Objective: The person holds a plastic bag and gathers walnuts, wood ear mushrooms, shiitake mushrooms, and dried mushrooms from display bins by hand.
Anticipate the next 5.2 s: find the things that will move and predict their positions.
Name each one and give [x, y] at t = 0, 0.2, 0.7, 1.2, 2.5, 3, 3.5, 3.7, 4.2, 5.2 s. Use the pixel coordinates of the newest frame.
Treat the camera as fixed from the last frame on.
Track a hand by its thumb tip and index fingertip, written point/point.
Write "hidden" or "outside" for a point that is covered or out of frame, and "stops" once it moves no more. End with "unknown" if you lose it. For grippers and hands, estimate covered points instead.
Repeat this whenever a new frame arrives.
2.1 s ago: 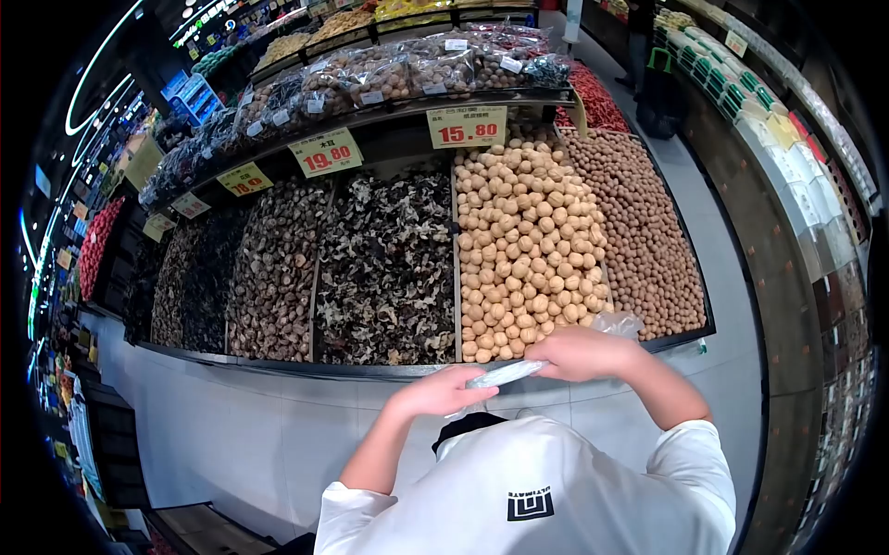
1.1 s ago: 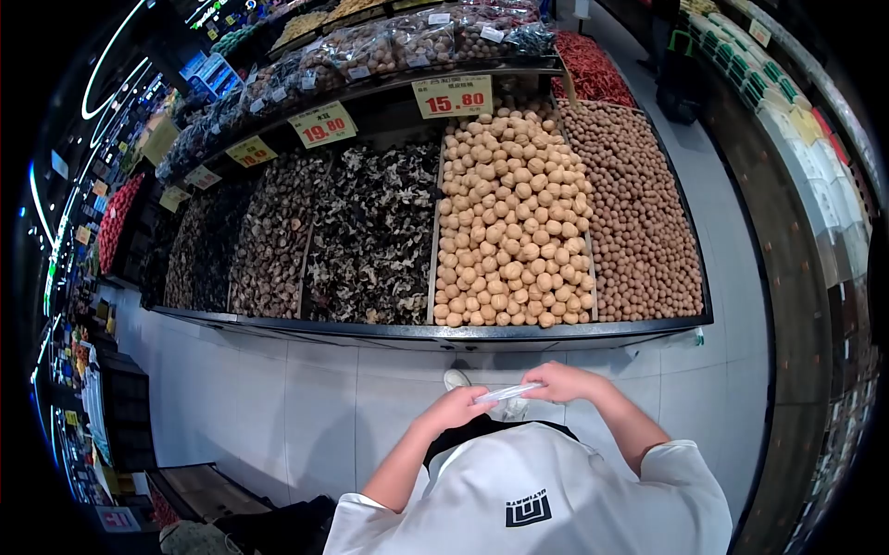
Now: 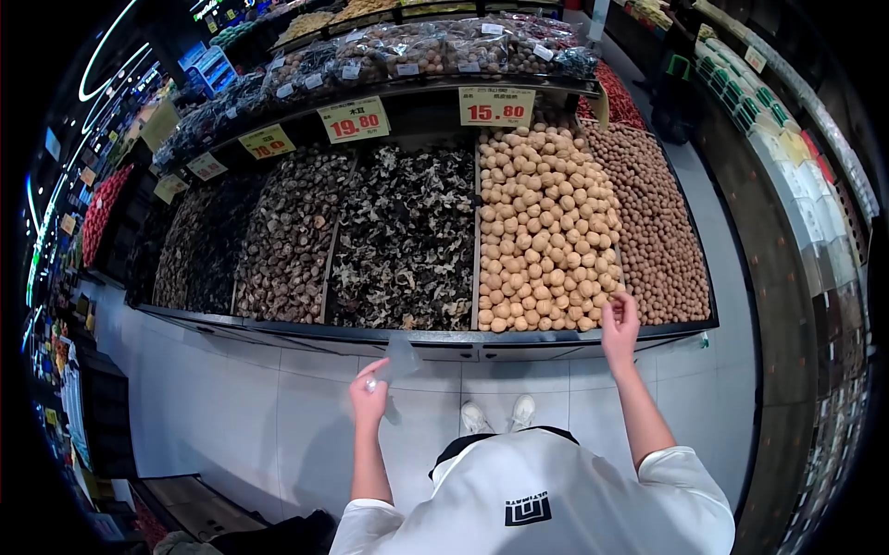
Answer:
clear plastic bag: [392, 366] [468, 367] [496, 345] [556, 242] [621, 279] [535, 369] [528, 336] [520, 306] [493, 274] [436, 384]
left hand: [378, 383]/[382, 372] [452, 375]/[458, 372] [478, 321]/[481, 316] [444, 279]/[437, 272] [465, 317]/[453, 297] [548, 411]/[548, 371] [522, 348]/[525, 327] [497, 287]/[507, 267] [469, 270]/[474, 257] [458, 399]/[454, 404]
right hand: [603, 307]/[611, 296] [483, 391]/[482, 308] [480, 337]/[472, 311] [573, 252]/[570, 243] [614, 286]/[636, 269] [533, 376]/[533, 345] [527, 343]/[521, 299] [519, 295]/[500, 278] unknown

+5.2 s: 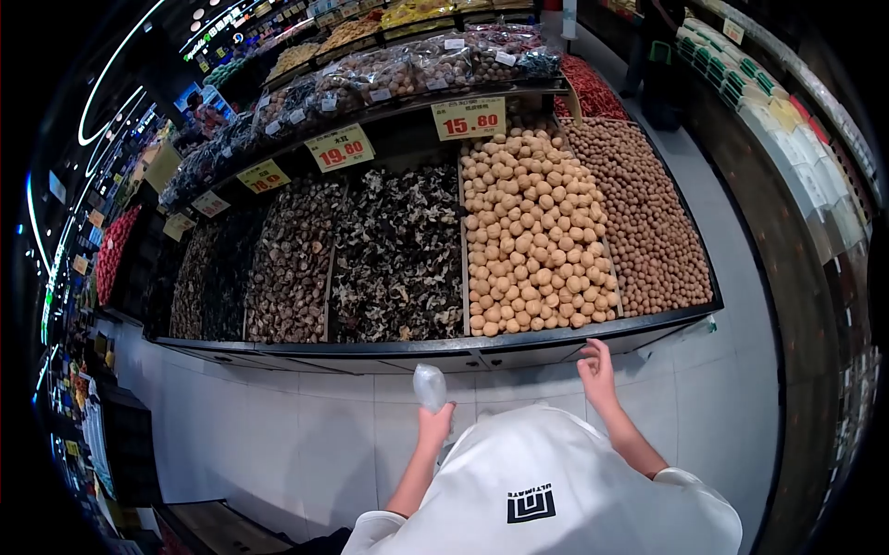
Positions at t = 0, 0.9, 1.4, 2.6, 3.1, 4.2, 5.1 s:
clear plastic bag: [431, 390] [393, 300] [400, 346] [450, 285] [537, 271] [507, 278] [507, 268]
left hand: [453, 403]/[450, 408] [416, 313]/[403, 331] [417, 368]/[407, 381] [464, 299]/[466, 305] [535, 283]/[531, 270] [512, 280]/[506, 282] [502, 270]/[505, 280]
right hand: [577, 362]/[587, 345] [468, 419]/[511, 430] [486, 405]/[511, 418] [474, 218]/[485, 230] [530, 258]/[530, 263] [509, 269]/[511, 265] [509, 257]/[510, 254]

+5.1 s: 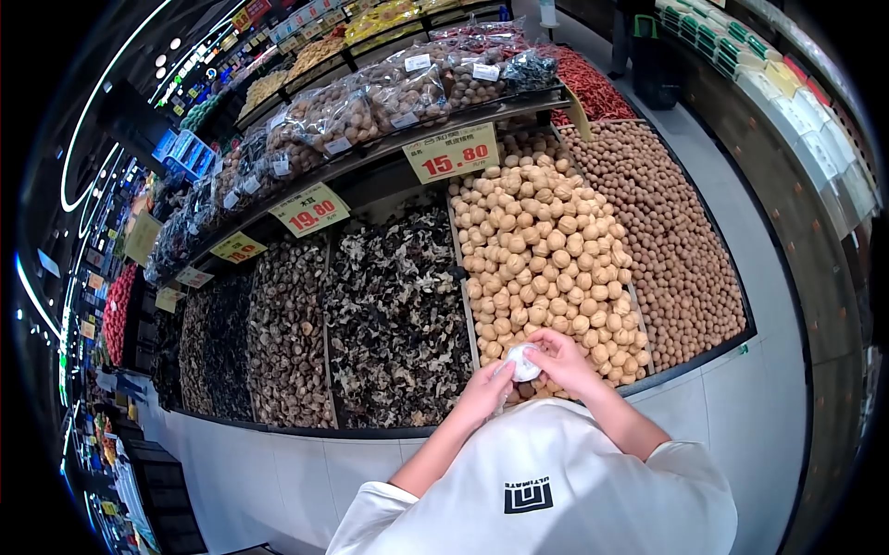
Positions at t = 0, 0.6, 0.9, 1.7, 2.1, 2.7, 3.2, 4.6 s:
clear plastic bag: [522, 364] [520, 370] [507, 381] [486, 407] [454, 415] [399, 379] [389, 353] [380, 359]
left hand: [516, 368]/[521, 375] [523, 377]/[523, 380] [519, 387]/[510, 374] [487, 414]/[490, 410] [458, 426]/[460, 425] [400, 389]/[405, 385] [386, 362]/[394, 361] [381, 367]/[388, 365]
right hand: [524, 354]/[524, 345] [517, 357]/[522, 355] [504, 359]/[510, 354] [498, 372]/[498, 354] [443, 292]/[436, 278] [438, 281]/[430, 267] [385, 227]/[382, 213] [390, 234]/[401, 211]

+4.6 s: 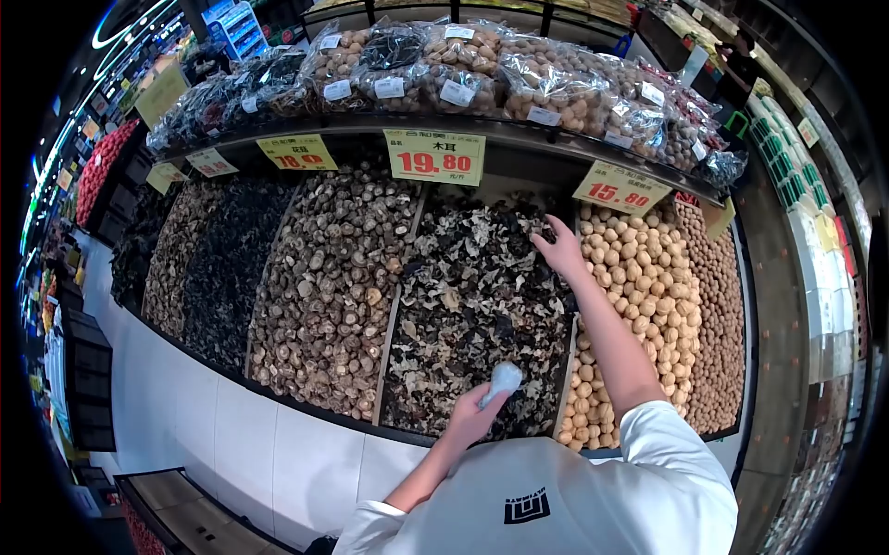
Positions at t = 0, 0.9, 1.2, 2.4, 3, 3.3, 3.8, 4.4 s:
clear plastic bag: [503, 382] [507, 392] [504, 405] [507, 438] [537, 461] [568, 489] [577, 508] [582, 495]
left hand: [507, 393]/[507, 390] [510, 404]/[511, 398] [507, 417]/[506, 415] [494, 434]/[507, 448] [548, 467]/[543, 466] [560, 488]/[569, 496] [584, 516]/[574, 508] [588, 500]/[581, 503]
right hand: [534, 237]/[550, 217] [565, 311]/[569, 289] [500, 335]/[502, 306] [501, 431]/[496, 419] [535, 447]/[535, 438] [573, 489]/[568, 478] [577, 501]/[587, 497] [587, 481]/[586, 481]

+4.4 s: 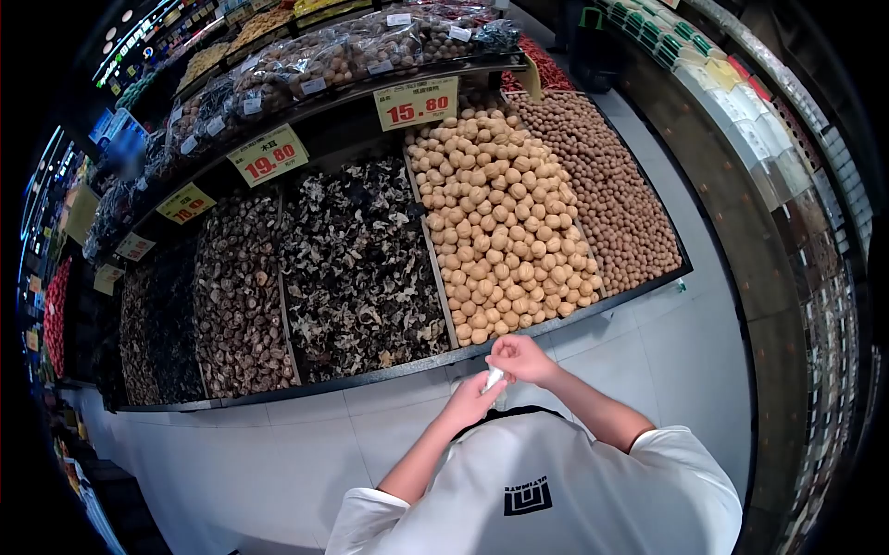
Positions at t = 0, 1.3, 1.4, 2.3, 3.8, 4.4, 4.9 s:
clear plastic bag: [495, 376] [610, 275] [613, 274] [610, 276] [535, 329] [466, 372] [445, 381]
left hand: [503, 380]/[503, 388] [620, 283]/[617, 292] [622, 281]/[619, 290] [620, 282]/[616, 288] [547, 322]/[541, 325] [473, 372]/[474, 368] [455, 380]/[463, 379]
right hand: [488, 358]/[491, 360] [641, 222]/[636, 218] [642, 217]/[637, 213] [630, 209]/[627, 201] [529, 304]/[528, 305] [448, 361]/[457, 361] [428, 372]/[451, 370]

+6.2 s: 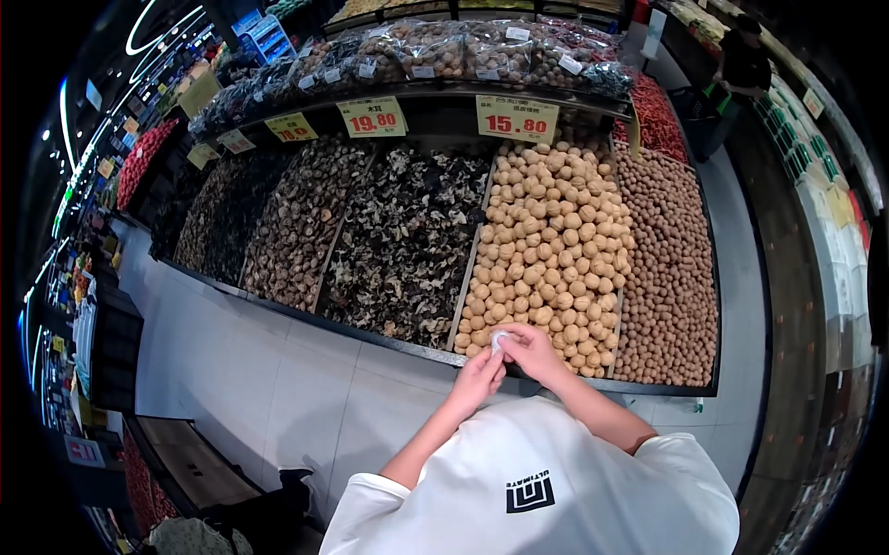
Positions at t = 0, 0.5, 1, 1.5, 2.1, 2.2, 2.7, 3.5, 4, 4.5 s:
clear plastic bag: [499, 343] [521, 349] [513, 355] [439, 358] [383, 315] [375, 303] [353, 274] [387, 325] [429, 383] [413, 361]
left hand: [500, 353]/[505, 360] [517, 357]/[527, 368] [513, 363]/[519, 365] [439, 366]/[447, 372] [383, 324]/[382, 318] [377, 312]/[372, 303] [353, 285]/[345, 277] [386, 332]/[391, 341] [430, 371]/[432, 391] [421, 353]/[423, 353]
right hand: [500, 341]/[493, 331] [524, 346]/[523, 344] [512, 348]/[521, 351] [456, 364]/[457, 356] [392, 324]/[381, 289] [386, 307]/[376, 272] [447, 249]/[441, 215] [442, 300]/[455, 263] [422, 366]/[436, 366] [406, 339]/[414, 344]

